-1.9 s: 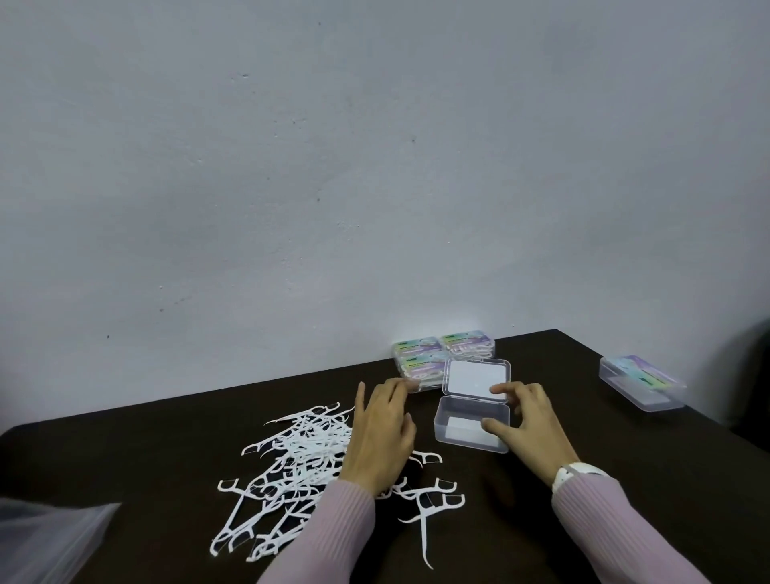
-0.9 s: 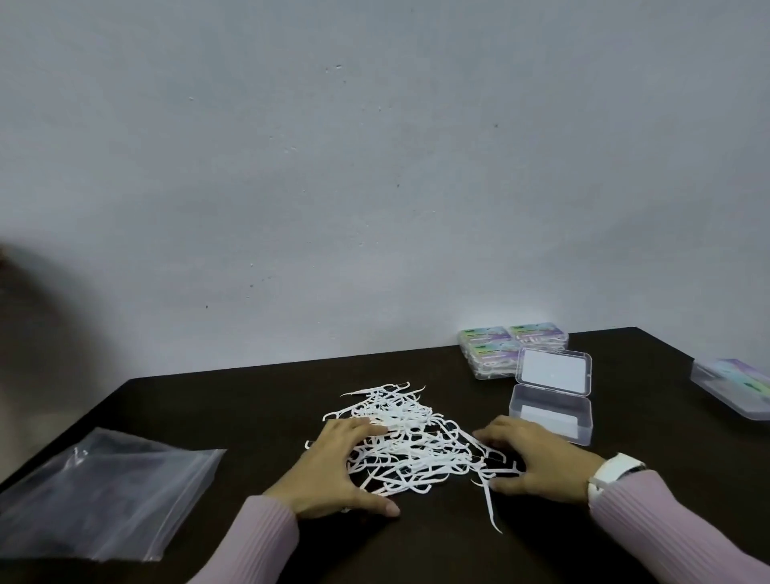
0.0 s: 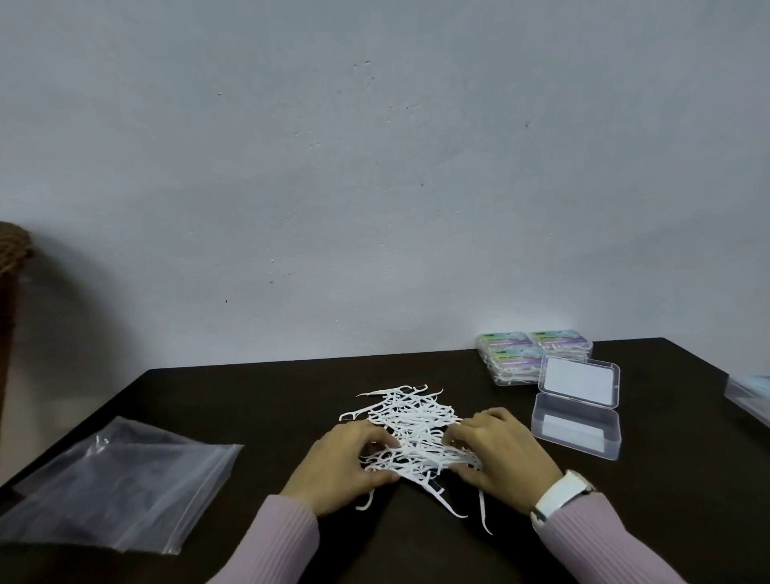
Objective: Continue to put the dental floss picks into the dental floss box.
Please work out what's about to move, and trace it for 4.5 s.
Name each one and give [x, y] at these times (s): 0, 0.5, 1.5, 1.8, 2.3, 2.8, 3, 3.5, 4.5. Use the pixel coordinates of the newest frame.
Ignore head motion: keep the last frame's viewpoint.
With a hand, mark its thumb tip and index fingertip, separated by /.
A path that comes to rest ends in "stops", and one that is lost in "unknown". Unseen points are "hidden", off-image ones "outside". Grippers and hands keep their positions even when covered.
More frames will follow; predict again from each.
small bunch of white floss picks: [395, 455] [402, 437] [469, 380] [524, 374] [568, 395] [575, 418] [575, 418] hidden hidden
small bunch of white floss picks: [448, 455] [453, 425] [573, 398] [567, 406] [581, 422] [573, 433] [573, 433] hidden hidden
left hand: [404, 471]/[404, 438] [396, 471]/[401, 451] [459, 380]/[463, 369] [516, 374]/[514, 362] [550, 392]/[557, 378] [546, 397]/[560, 385] [541, 400]/[556, 387] [542, 407]/[561, 394] [416, 436]/[424, 422]
right hand: [439, 456]/[431, 432] [460, 428]/[458, 423] [579, 400]/[579, 394] [576, 406]/[575, 400] [603, 418]/[599, 405] [599, 396]/[601, 385] [582, 405]/[584, 395] [570, 402]/[564, 401] [452, 456]/[443, 401]

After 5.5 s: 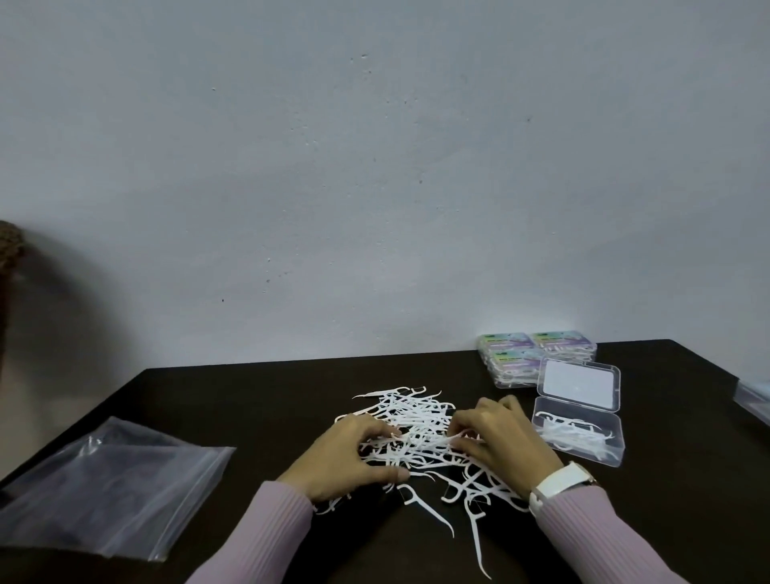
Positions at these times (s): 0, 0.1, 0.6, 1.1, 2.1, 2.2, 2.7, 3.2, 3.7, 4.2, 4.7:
small bunch of white floss picks: hidden [427, 442] [426, 430] [436, 418] [560, 404] [561, 410] [581, 430] [576, 432] [574, 431] hidden hidden
left hand: [413, 467]/[406, 430] [409, 469]/[406, 429] [399, 441]/[406, 424] [400, 433]/[403, 417] [542, 380]/[543, 365] [549, 379]/[553, 365] [575, 406]/[579, 393] [558, 409]/[567, 401] [546, 408]/[566, 409] [545, 403]/[565, 407] [534, 398]/[559, 398]
right hand: [440, 431]/[437, 423] [441, 428]/[439, 420] [455, 427]/[451, 421] [472, 412]/[473, 406] [580, 395]/[577, 388] [573, 399]/[571, 394] [610, 401]/[603, 396] [586, 428]/[589, 422] [583, 420]/[589, 420] [579, 414]/[582, 411] [574, 403]/[574, 403]

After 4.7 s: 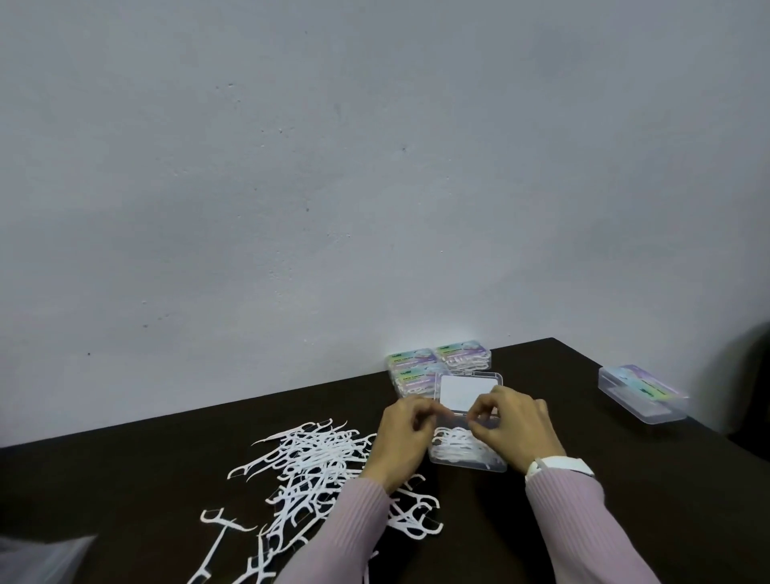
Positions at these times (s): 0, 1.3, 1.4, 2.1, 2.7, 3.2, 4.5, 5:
small bunch of white floss picks: hidden [378, 496] [377, 496] [373, 485] [413, 428] [458, 424] hidden hidden
small bunch of white floss picks: hidden hidden hidden [306, 509] [317, 490] [378, 427] hidden hidden
left hand: [430, 415]/[452, 412] [290, 575]/[299, 487] [295, 563]/[299, 490] [296, 512]/[305, 497] [308, 482]/[309, 488] [363, 426]/[366, 423] [406, 431]/[436, 416] [336, 513]/[339, 474]
right hand: [464, 415]/[464, 414] [375, 497]/[374, 482] [374, 493]/[372, 481] [372, 482]/[370, 473] [419, 428]/[415, 422] [465, 418]/[462, 414] [444, 423]/[430, 419] [353, 499]/[350, 443]

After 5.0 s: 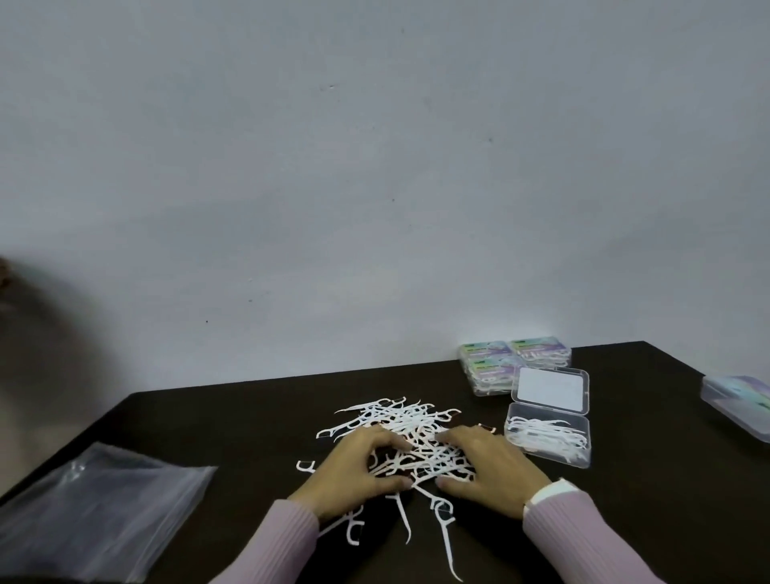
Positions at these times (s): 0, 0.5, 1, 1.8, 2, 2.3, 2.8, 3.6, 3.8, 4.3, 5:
small bunch of white floss picks: hidden hidden hidden [399, 457] [397, 449] [399, 434] [470, 396] [522, 401] [535, 421] hidden hidden
small bunch of white floss picks: hidden hidden hidden [443, 453] [447, 445] [455, 427] [537, 400] [551, 431] hidden hidden hidden
left hand: [414, 479]/[417, 446] [393, 459]/[406, 448] [381, 443]/[396, 428] [397, 451]/[403, 441] [395, 445]/[400, 437] [391, 437]/[394, 428] [457, 403]/[460, 395] [518, 405]/[524, 393] [520, 412]/[532, 390] [512, 412]/[526, 396] [514, 409]/[520, 403]
right hand: [430, 470]/[427, 420] [430, 445]/[422, 432] [435, 447]/[432, 414] [436, 453]/[429, 438] [439, 445]/[433, 436] [453, 427]/[449, 417] [536, 396]/[528, 381] [579, 405]/[568, 398] [576, 409]/[567, 405] [544, 425]/[546, 418] [556, 422]/[548, 418]

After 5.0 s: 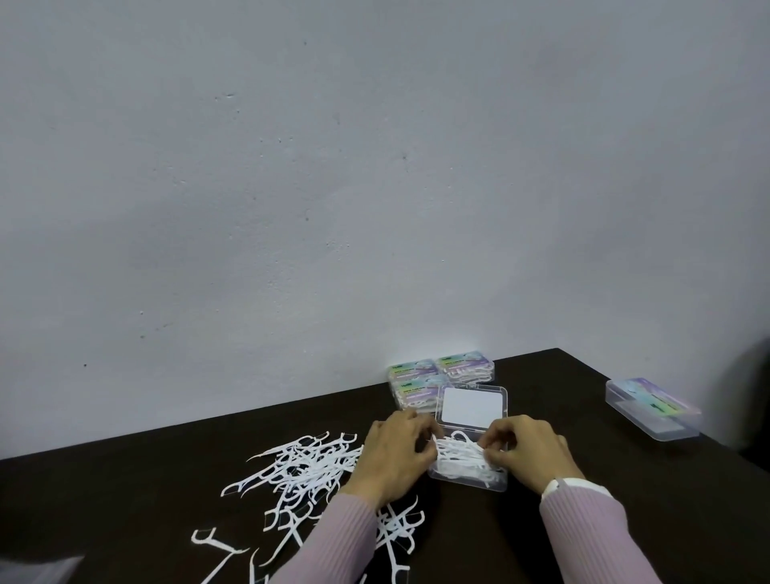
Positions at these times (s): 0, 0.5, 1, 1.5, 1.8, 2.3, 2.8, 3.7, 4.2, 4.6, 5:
left hand: [440, 436]/[446, 428] [425, 400]/[434, 393] [469, 435]/[473, 424] [450, 439]/[445, 422] [447, 433]/[440, 423] [450, 445]/[446, 418] [435, 437]/[445, 414] [241, 579]/[242, 534] [267, 568]/[270, 538] [241, 559]/[240, 534] [285, 525]/[284, 511]
right hand: [480, 446]/[472, 442] [476, 447]/[470, 445] [485, 436]/[472, 435] [479, 443]/[469, 441] [485, 437]/[473, 440] [470, 438]/[463, 438] [456, 433]/[444, 434] outside/[358, 491] [332, 559]/[327, 504] [341, 542]/[333, 505] [333, 508]/[323, 471]

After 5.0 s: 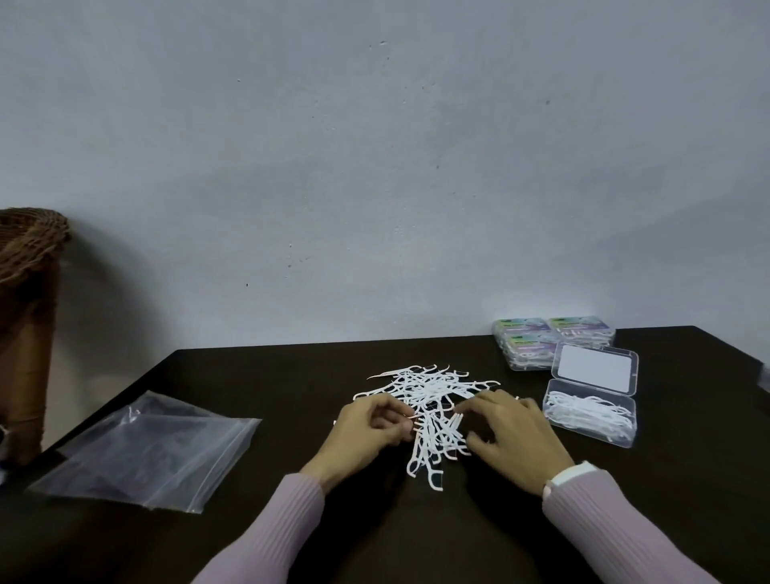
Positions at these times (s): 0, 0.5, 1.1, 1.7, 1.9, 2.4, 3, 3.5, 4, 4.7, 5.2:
small bunch of white floss picks: hidden hidden [422, 427] [425, 406] [429, 396] [491, 367] [572, 380] [586, 400] hidden hidden hidden
small bunch of white floss picks: hidden hidden [465, 426] [471, 409] [476, 396] [545, 369] [599, 392] [604, 405] hidden hidden hidden
left hand: [413, 427]/[412, 417] [465, 441]/[426, 423] [421, 432]/[424, 422] [415, 407]/[421, 405] [420, 396]/[422, 393] [482, 373]/[487, 368] [569, 377]/[570, 368] [577, 389]/[584, 378] [551, 382]/[558, 374] [562, 387]/[572, 383] [584, 398]/[577, 375]
right hand: [457, 422]/[446, 392] [453, 414]/[434, 401] [495, 461]/[497, 448] [473, 395]/[470, 386] [482, 396]/[486, 401] [569, 376]/[565, 369] [615, 392]/[609, 383] [621, 391]/[607, 379] [620, 413]/[619, 407] [609, 403]/[610, 394] [572, 402]/[587, 400]

